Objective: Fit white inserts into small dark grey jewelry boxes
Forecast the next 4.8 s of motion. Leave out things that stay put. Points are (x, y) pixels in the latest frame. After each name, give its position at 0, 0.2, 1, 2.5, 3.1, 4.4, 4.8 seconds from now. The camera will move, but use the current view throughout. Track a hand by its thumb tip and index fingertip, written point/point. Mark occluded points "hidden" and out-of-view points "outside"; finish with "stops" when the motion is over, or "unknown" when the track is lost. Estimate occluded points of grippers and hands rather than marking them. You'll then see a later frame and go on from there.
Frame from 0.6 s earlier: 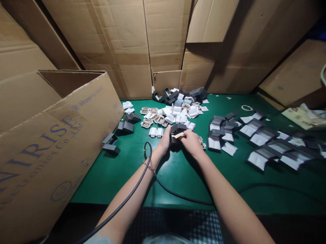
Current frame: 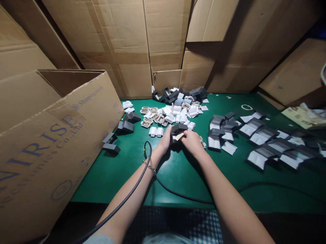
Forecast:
left hand: (171, 123)/(181, 126) (172, 124)/(180, 127) (168, 122)/(180, 123) (181, 132)/(181, 126) (179, 136)/(179, 128) (176, 133)/(176, 130) (177, 132)/(176, 132)

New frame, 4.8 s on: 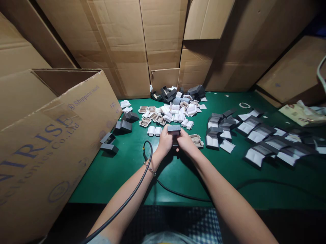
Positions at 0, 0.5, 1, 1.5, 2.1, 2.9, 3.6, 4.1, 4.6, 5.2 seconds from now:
white molded ring insert: (154, 131) (154, 131) hidden hidden (159, 126) (171, 133) (179, 128) (178, 129) (175, 128) (178, 125)
left hand: (175, 131)/(174, 131) (175, 128)/(177, 125) (158, 130)/(163, 124) (160, 132)/(159, 127) (156, 115)/(160, 117) (169, 122)/(176, 126) (174, 125)/(173, 120) (180, 129)/(176, 122) (176, 126)/(171, 119) (176, 124)/(175, 122)
right hand: (175, 139)/(170, 129) (177, 133)/(173, 126) (176, 133)/(179, 124) (173, 134)/(180, 123) (176, 132)/(178, 121) (167, 140)/(174, 120) (177, 131)/(182, 117) (177, 132)/(174, 120) (175, 134)/(175, 122) (181, 124)/(181, 119)

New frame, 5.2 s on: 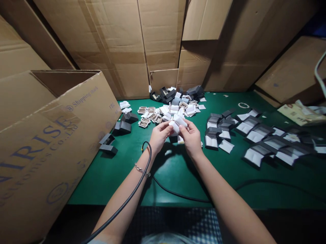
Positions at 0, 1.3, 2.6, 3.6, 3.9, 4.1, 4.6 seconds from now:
dark grey jewelry box: (174, 138) (174, 138) (173, 129) (167, 123) (173, 124) stops
white molded ring insert: (177, 125) (181, 124) (185, 123) (178, 127) (179, 129) stops
left hand: (174, 125)/(173, 122) (172, 124)/(171, 122) (176, 135)/(173, 131) (174, 134)/(163, 119) (174, 135)/(165, 116) stops
right hand: (179, 125)/(180, 119) (178, 130)/(187, 116) (182, 126)/(190, 118) (174, 130)/(182, 121) stops

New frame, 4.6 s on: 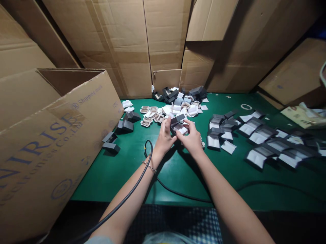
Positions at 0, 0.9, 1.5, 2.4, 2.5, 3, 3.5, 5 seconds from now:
white molded ring insert: (182, 130) (180, 131) (178, 129) (178, 134) (178, 135) (178, 135) (178, 131) (174, 126)
left hand: (176, 135)/(170, 116) (174, 135)/(174, 118) (180, 135)/(163, 114) (183, 140)/(167, 115) (184, 141)/(168, 115) (184, 141)/(170, 117) (181, 137)/(170, 116) (177, 130)/(169, 117)
right hand: (178, 131)/(182, 121) (176, 132)/(180, 122) (182, 126)/(182, 120) (177, 133)/(175, 132) (178, 133)/(175, 132) (178, 135)/(176, 132) (182, 130)/(177, 129) (178, 134)/(174, 127)

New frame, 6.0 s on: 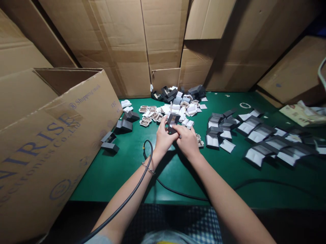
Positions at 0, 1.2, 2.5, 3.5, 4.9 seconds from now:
dark grey jewelry box: (173, 123) (172, 123) (151, 116) (142, 114) (144, 116)
white molded ring insert: (173, 127) (172, 126) (153, 119) (145, 116) (147, 118)
left hand: (179, 133)/(168, 116) (178, 133)/(166, 116) (157, 118)/(138, 116) (148, 116)/(131, 118) (153, 118)/(133, 118)
right hand: (180, 135)/(171, 127) (179, 134)/(171, 126) (175, 131)/(177, 120) (156, 126)/(159, 121) (161, 114)/(160, 112)

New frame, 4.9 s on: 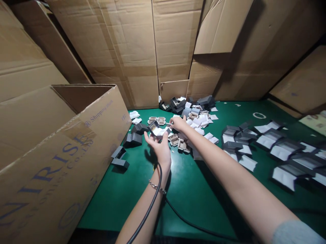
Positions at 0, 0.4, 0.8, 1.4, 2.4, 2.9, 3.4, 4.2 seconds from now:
dark grey jewelry box: (156, 130) (164, 128) (188, 135) (193, 140) (201, 146) (202, 146) (200, 143) (221, 174)
white molded ring insert: (159, 132) (167, 131) (188, 137) (195, 145) (201, 150) (202, 150) (201, 148) (222, 181)
white flat lid insert: (170, 124) (185, 115) (202, 131) (196, 136) (199, 141) (200, 141) (198, 137) (220, 172)
left hand: (166, 132)/(145, 132) (171, 132)/(152, 129) (188, 140)/(173, 128) (198, 149)/(180, 129) (205, 158)/(186, 129) (205, 157)/(187, 130) (205, 156)/(185, 130) (217, 178)/(213, 147)
right hand: (171, 125)/(170, 123) (187, 116)/(185, 117) (203, 134)/(205, 135) (198, 139)/(198, 140) (200, 137)/(197, 136) (201, 137)/(199, 138) (221, 131)/(216, 129) (231, 158)/(250, 139)

